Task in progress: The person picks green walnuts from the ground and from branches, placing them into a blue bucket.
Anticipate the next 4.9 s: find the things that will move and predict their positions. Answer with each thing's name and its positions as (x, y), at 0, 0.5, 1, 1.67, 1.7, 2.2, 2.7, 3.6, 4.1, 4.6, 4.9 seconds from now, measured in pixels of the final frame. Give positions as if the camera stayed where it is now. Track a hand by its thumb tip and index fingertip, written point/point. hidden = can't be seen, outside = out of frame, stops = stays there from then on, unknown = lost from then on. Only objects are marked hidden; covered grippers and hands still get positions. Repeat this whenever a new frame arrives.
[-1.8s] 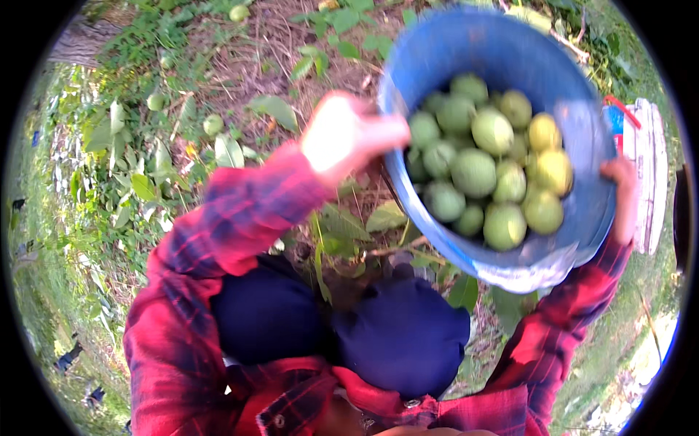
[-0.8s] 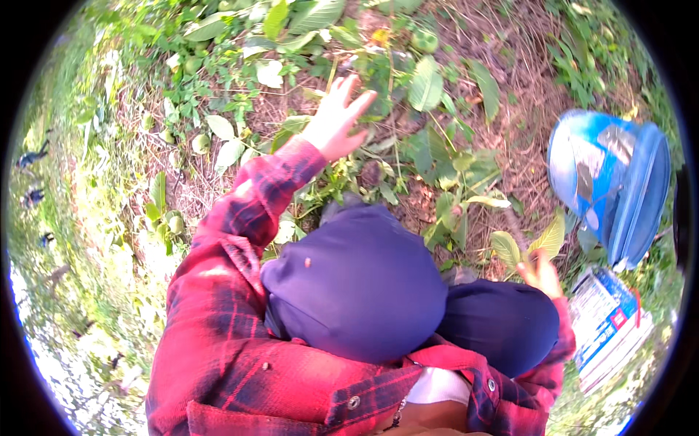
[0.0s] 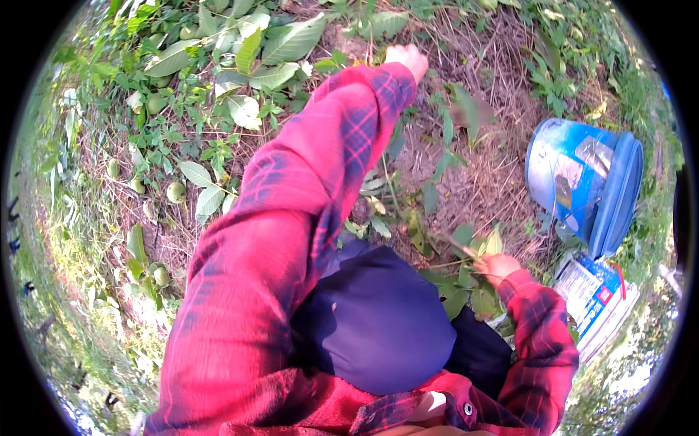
blue plastic bucket: (584, 185) (584, 185) (584, 185) (584, 185) (584, 185) (584, 185) (584, 185) (580, 164) (581, 156) (581, 153) (578, 158)
leafy walnut branch: (467, 253) (465, 208) (430, 164) (387, 208) (373, 206) (369, 203) (465, 230) (620, 343) (494, 371) (477, 327) (388, 354)
green walnut: (273, 144) (205, 196) (222, 207) (265, 229) (266, 230) (362, 207) (654, 247) hidden hidden hidden hidden
green walnut: (176, 192) (176, 192) (196, 190) (265, 186) (265, 185) (381, 151) (659, 217) hidden hidden hidden hidden
left hand: (414, 77)/(417, 61) (195, 178)/(206, 180) (191, 180)/(179, 162) (234, 188)/(273, 142) (237, 189)/(278, 141) (342, 137)/(374, 116) (667, 240)/(658, 218) (594, 158)/(593, 159) (595, 149)/(593, 151) (596, 140)/(594, 144) (600, 150)/(595, 148)
right hand: (477, 267)/(487, 264) (483, 232)/(492, 225) (458, 182)/(471, 180) (390, 227)/(406, 202) (374, 233)/(388, 202) (345, 200)/(350, 197) (459, 241)/(464, 220) (614, 323)/(616, 313) (502, 364)/(499, 372) (488, 329)/(495, 328) (371, 370)/(375, 363)

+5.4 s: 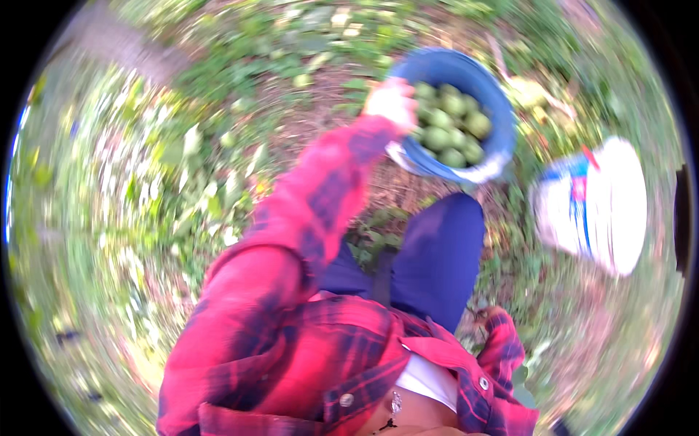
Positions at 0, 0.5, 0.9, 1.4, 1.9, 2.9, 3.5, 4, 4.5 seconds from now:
blue plastic bucket: (450, 116) (452, 119) (413, 119) (398, 98) (398, 98) (398, 98) (398, 98) (393, 114) (357, 106)
green walnut: hidden (218, 154) (218, 154) (218, 154) (204, 152) hidden (286, 119) hidden hidden
blemished green walnut: hidden (208, 133) (208, 133) (208, 133) (208, 133) (203, 129) (285, 84) hidden hidden
green walnut with stem: hidden (225, 120) (225, 120) (225, 120) (225, 120) (256, 79) (356, 76) (426, 123) hidden
walnut with split husk: hidden (283, 93) (283, 93) (283, 93) (268, 75) (253, 89) (353, 107) (481, 181) hidden
left hand: (408, 114)/(407, 111) (434, 132)/(432, 111) (379, 125)/(390, 117) (215, 158)/(214, 152) (209, 149)/(206, 152) (211, 136)/(197, 123) (284, 86)/(311, 88) (427, 154)/(417, 140) (386, 142)/(382, 132)
right hand: (474, 327)/(481, 317) (506, 271)/(526, 255) (398, 227)/(403, 213) (286, 93)/(289, 89) (272, 64)/(276, 64) (261, 67)/(248, 83) (388, 73)/(379, 71) (509, 155)/(492, 154) (573, 81)/(578, 83)

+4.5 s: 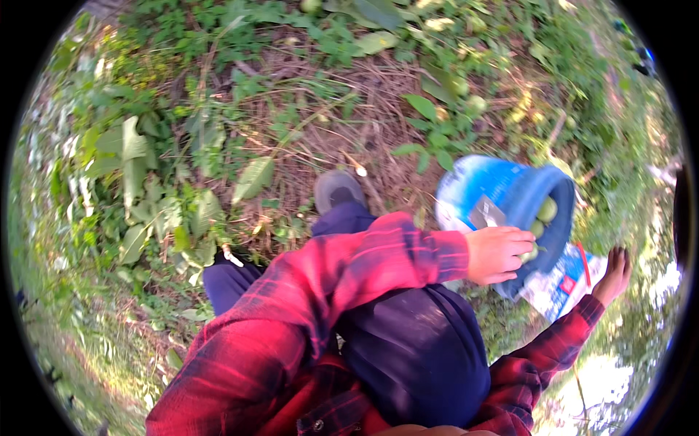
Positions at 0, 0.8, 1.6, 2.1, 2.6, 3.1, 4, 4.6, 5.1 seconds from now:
blue plastic bucket: (508, 221) (503, 123) (503, 123) (503, 123) (503, 123) (503, 123) (503, 123) (503, 123) (469, 187)
green walnut: (311, 4) outside (229, 161) (244, 142) (221, 172) (300, 241) (597, 313) hidden hidden
green walnut: hidden hidden hidden hidden (418, 1) (513, 244) hidden hidden hidden
green walnut: hidden hidden hidden hidden outside (539, 198) hidden hidden hidden
left hand: (513, 278)/(513, 263) (239, 83)/(251, 80) (216, 133)/(230, 131) (239, 112)/(256, 112) (212, 137)/(231, 140) (305, 207)/(325, 217) (229, 242)/(249, 238) (521, 226)/(492, 171) (392, 153)/(380, 151)
right hand: (624, 252)/(624, 247) outside (298, 146)/(273, 145) outside outside (562, 225)/(533, 184) (604, 314)/(604, 306) (528, 243)/(532, 246) (547, 231)/(554, 217)

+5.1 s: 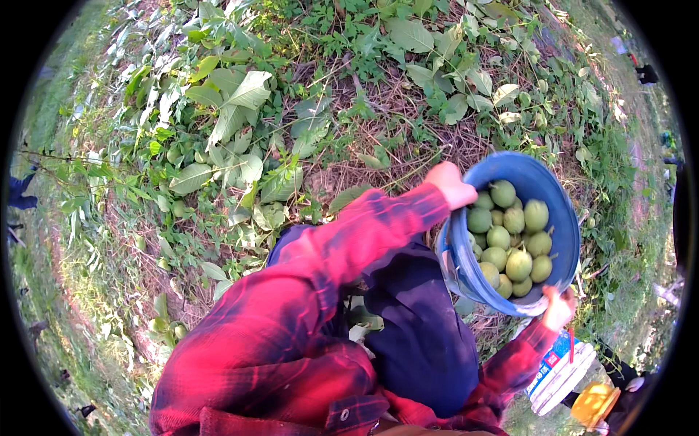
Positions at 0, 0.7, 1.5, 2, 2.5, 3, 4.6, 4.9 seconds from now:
blue plastic bucket: (509, 233) (408, 90) (397, 97) (405, 101) (406, 98) (413, 96) (390, 97) (395, 97)
green walnut with stem: hidden hidden (538, 174) (515, 179) (506, 120) (523, 135) hidden hidden
green walnut: hidden hidden hidden hidden (483, 112) (533, 115) hidden hidden
yellowish damaged walnut: hidden (498, 171) (498, 171) (498, 171) (498, 171) (498, 171) hidden (513, 206)
left hand: (468, 194)/(457, 191) (324, 85)/(327, 87) (312, 99)/(316, 99) (320, 100)/(322, 105) (322, 97)/(325, 103) (329, 95)/(331, 103) (312, 97)/(312, 104) (313, 96)/(313, 102)
right hand: (549, 287)/(556, 280) (525, 166)/(525, 164) (544, 170)/(541, 165) (520, 162)/(523, 164) (498, 118)/(503, 116) (543, 121)/(529, 109) (514, 197)/(519, 198) (508, 206)/(513, 201)

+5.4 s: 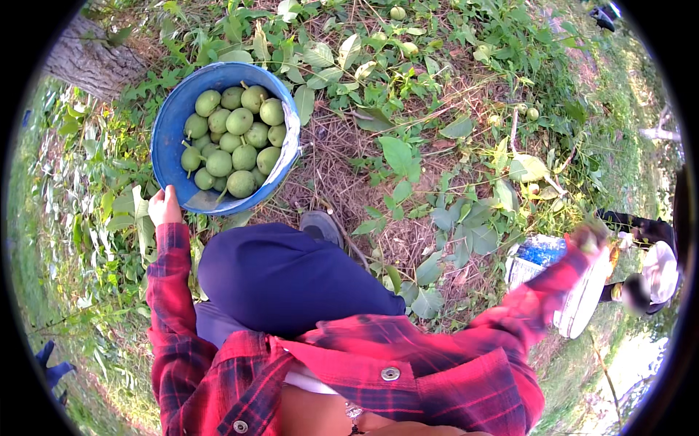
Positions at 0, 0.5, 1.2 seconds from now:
blue plastic bucket: (225, 138) (222, 158) (227, 167)
yellow-green walnut: (495, 121) (478, 83) (452, 38)
left hand: (169, 185)/(176, 190) (168, 207)/(171, 205) (167, 204)/(168, 198)
right hand: (594, 234)/(587, 223) (472, 67)/(474, 62) (454, 25)/(447, 22)

